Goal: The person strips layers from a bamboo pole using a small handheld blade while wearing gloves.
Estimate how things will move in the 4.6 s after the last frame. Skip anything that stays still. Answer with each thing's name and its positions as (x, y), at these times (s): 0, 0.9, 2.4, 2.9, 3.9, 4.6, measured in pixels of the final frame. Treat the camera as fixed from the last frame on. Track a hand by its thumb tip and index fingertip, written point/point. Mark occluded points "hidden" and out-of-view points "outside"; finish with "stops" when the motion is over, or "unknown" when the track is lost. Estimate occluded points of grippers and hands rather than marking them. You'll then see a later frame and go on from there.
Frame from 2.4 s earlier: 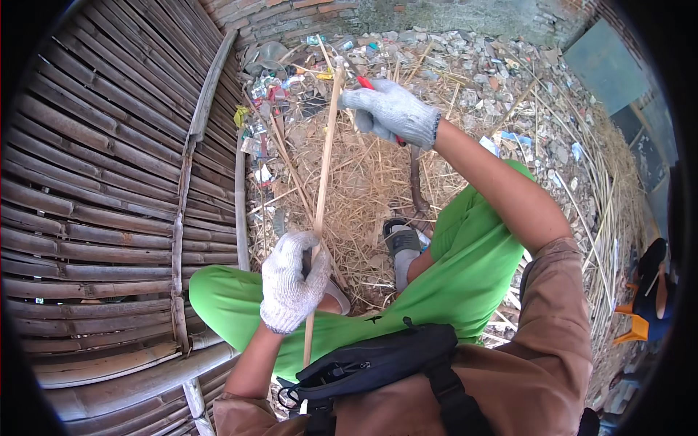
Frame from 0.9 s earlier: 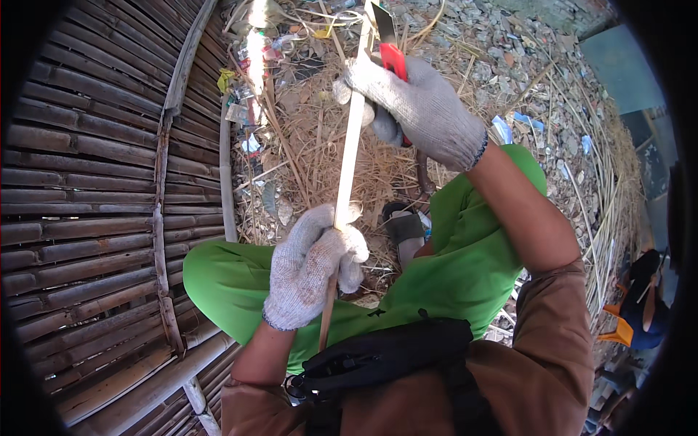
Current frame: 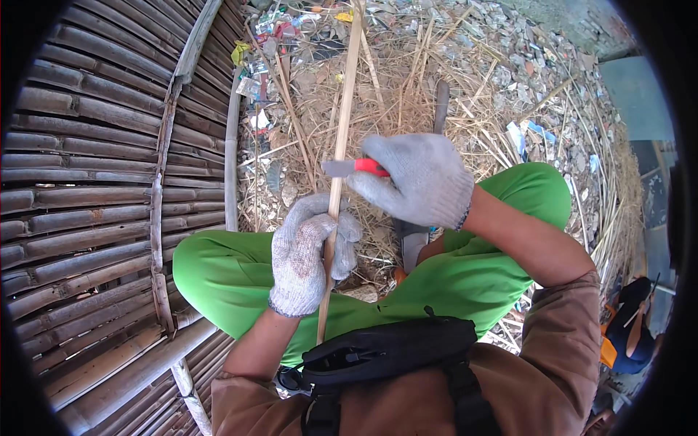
bamboo strip: (339, 163) (351, 162) (352, 179) (361, 175) (354, 170) (347, 175)
red utility knife: (373, 167) (398, 113) (418, 67) (434, 53) (425, 48) (394, 119)
left hand: (325, 216)/(338, 201) (335, 232)/(345, 215) (340, 239)/(350, 224) (342, 240)/(355, 231) (339, 240)/(350, 230) (336, 241)/(337, 213)
right hand: (359, 185)/(385, 169) (380, 134)/(404, 121) (399, 79)/(424, 80) (410, 61)/(436, 71) (400, 61)/(426, 69) (375, 121)/(406, 122)

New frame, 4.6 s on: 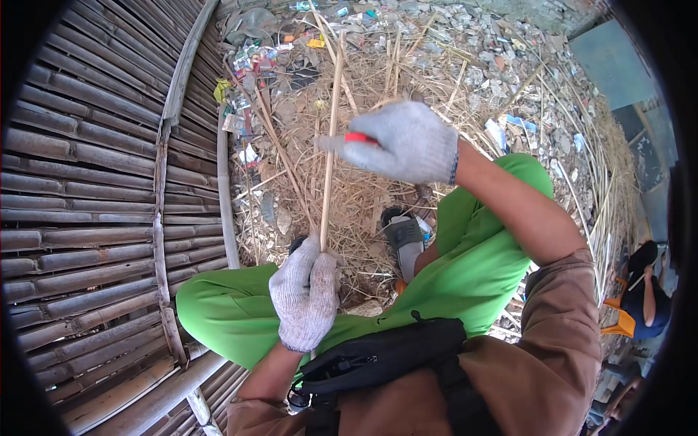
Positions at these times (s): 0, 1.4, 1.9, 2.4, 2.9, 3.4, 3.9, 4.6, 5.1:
bamboo strip: (327, 196) (334, 196) (339, 198) (338, 201) (336, 206) (305, 228) (327, 251) (243, 209) (250, 206)
red utility knife: (362, 138) (401, 76) (388, 79) (388, 78) (385, 83) (365, 144) (355, 172) (421, 179) (450, 183)
dark machete: (421, 190) (421, 190) (421, 190) (421, 190) (421, 190) (421, 190) (421, 190) (421, 190) (427, 144)
left hand: (325, 259)/(323, 233) (332, 267)/(326, 239) (333, 268)/(329, 251) (338, 266)/(330, 252) (335, 264)/(329, 250) (308, 253)/(308, 235) (318, 267)/(323, 249) (193, 202)/(207, 173) (227, 184)/(238, 165)
right hand: (344, 144)/(376, 139) (352, 92)/(388, 96) (352, 92)/(393, 101) (355, 91)/(385, 96) (354, 96)/(383, 97) (369, 97)/(387, 104) (328, 151)/(330, 167) (368, 151)/(374, 163) (410, 171)/(424, 163)

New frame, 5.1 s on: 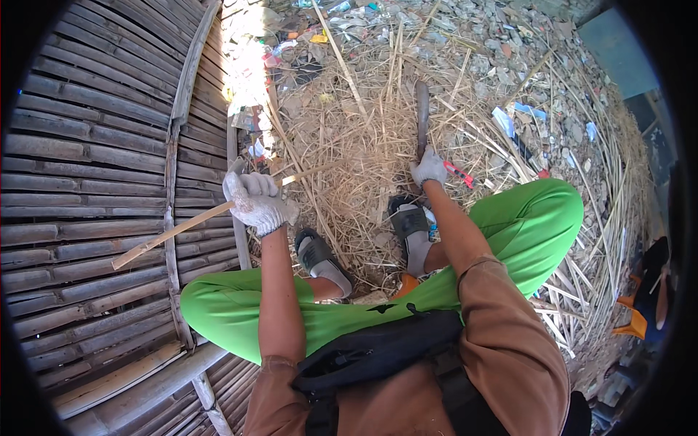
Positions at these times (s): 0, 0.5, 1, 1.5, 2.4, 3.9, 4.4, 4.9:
bamboo strip: (251, 196) (234, 179) (241, 184) (239, 200) (234, 204) (248, 203) (249, 210) (244, 220)
dark machete: (422, 131) (411, 126) (376, 172) (367, 189) (366, 191) (374, 176) (377, 178) (365, 182)
left hand: (228, 176)/(239, 158) (224, 159)/(234, 145) (220, 174)/(231, 164) (216, 188)/(223, 190) (209, 196)/(213, 194) (239, 192)/(248, 173) (232, 194)/(236, 187) (226, 207)/(229, 201)
right hand: (415, 161)/(429, 153) (407, 148)/(416, 147) (396, 190)/(405, 193) (379, 205)/(386, 204) (381, 208)/(389, 210) (394, 197)/(402, 197) (392, 200)/(401, 202) (387, 205)/(396, 206)

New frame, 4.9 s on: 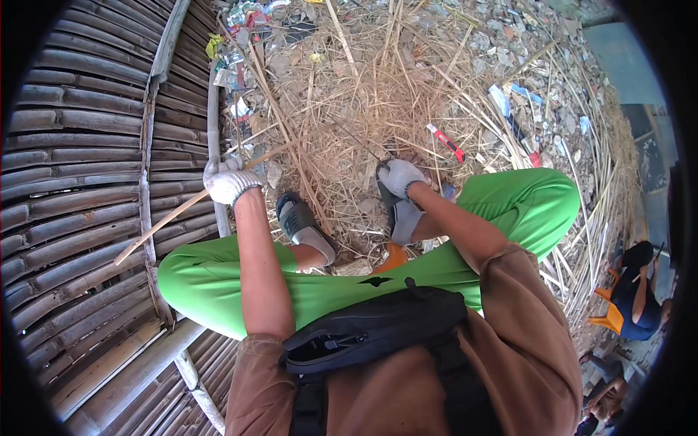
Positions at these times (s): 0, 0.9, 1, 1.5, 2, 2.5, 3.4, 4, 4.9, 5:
bamboo strip: (229, 179) (230, 183) (234, 179) (238, 169) (225, 155) (268, 197) (323, 220) (334, 224) (334, 230) (337, 230)
red utility knife: (446, 142) (446, 142) (446, 142) (446, 142) (446, 142) (419, 138) (369, 133) (362, 155) (401, 114) (376, 144)
dark machete: (363, 145) (344, 146) (335, 139) (372, 137) (426, 121) (443, 137) stops
left hand: (211, 164)/(214, 158) (210, 169)/(215, 165) (218, 164)/(222, 161) (225, 153)/(229, 155) (218, 136)/(224, 124) (246, 214)/(244, 191) (329, 187)/(336, 182) (343, 190)/(352, 190) (343, 205)/(352, 205) (347, 199)/(355, 204)
right hand: (381, 171)/(389, 174) (368, 166)/(376, 167) (367, 165)/(375, 167) (388, 161)/(396, 162) (446, 154)/(454, 149) (418, 79)/(420, 87) (361, 146)/(369, 143) (356, 153)/(369, 157) (395, 115)/(400, 116) (374, 142)/(380, 142)

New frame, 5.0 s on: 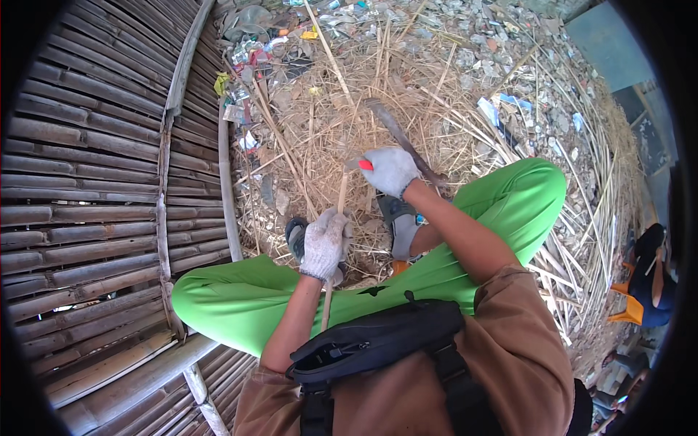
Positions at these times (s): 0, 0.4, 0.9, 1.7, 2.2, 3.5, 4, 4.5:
red utility knife: (366, 165) (357, 177) (377, 153) (359, 181) (397, 134) (364, 179) (406, 136) (358, 190)
left hand: (342, 216)/(350, 220) (343, 216)/(347, 225) (346, 223)/(351, 227) (343, 223)/(345, 226) (345, 226)/(353, 227) (345, 224)/(351, 226) (349, 229)/(352, 231) (344, 224)/(350, 225)
right hand: (364, 162)/(370, 162) (356, 181)/(362, 180) (375, 155)/(384, 161) (355, 182)/(366, 182) (393, 135)/(402, 141) (361, 183)/(371, 182) (400, 141)/(407, 145) (357, 193)/(365, 191)

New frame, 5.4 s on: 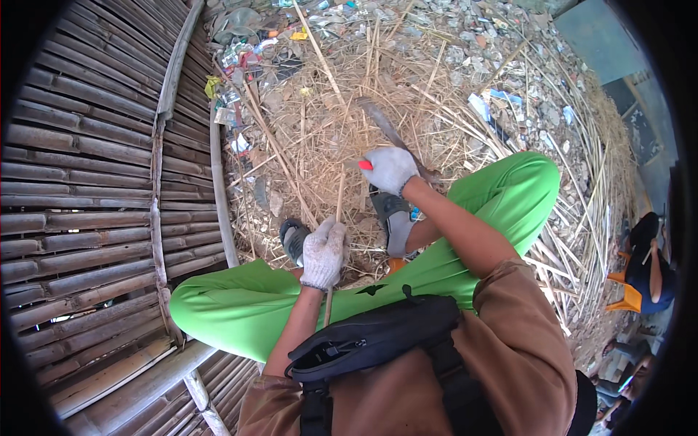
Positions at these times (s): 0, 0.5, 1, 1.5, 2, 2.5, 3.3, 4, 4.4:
red utility knife: (366, 165) (384, 141) (356, 180) (381, 142) (354, 172) (367, 153) (364, 151) (396, 122) (350, 171)
left hand: (342, 225)/(348, 229) (345, 228)/(342, 222) (344, 223)/(349, 222) (338, 224)/(349, 228) (336, 220)/(347, 224) (323, 222)/(345, 220) (339, 224)/(349, 221) (329, 227)/(349, 228) (333, 223)/(346, 226)
right hand: (363, 168)/(372, 167) (383, 144)/(391, 146) (355, 182)/(364, 180) (377, 144)/(386, 147) (351, 169)/(361, 170) (361, 155)/(367, 154) (358, 153)/(368, 153) (391, 125)/(401, 129) (352, 170)/(360, 170)

